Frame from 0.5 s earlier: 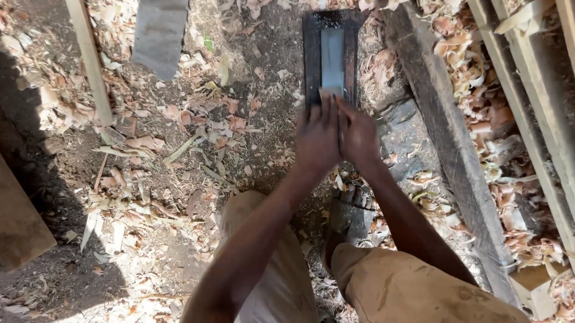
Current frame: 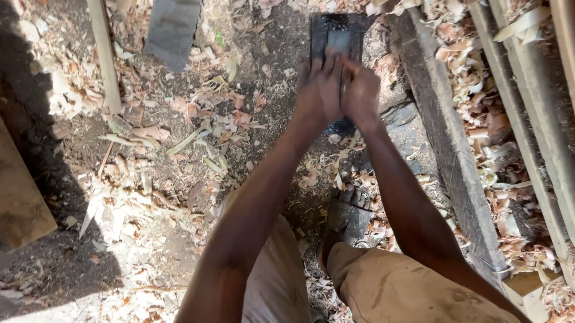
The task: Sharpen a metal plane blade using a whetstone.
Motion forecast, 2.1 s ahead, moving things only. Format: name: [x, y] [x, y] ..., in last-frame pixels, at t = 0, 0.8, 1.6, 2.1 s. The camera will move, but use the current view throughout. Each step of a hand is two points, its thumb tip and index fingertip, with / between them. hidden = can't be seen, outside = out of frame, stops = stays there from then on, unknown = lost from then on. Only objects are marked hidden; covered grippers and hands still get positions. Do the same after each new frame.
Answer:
metal plane blade: [340, 59] [339, 90] [338, 109] [339, 121]
left hand: [349, 88]/[343, 62] [346, 126]/[342, 91] [341, 140]/[339, 107] [339, 160]/[343, 129]
right hand: [347, 76]/[337, 69] [345, 103]/[338, 90] [342, 122]/[339, 107] [346, 137]/[342, 121]

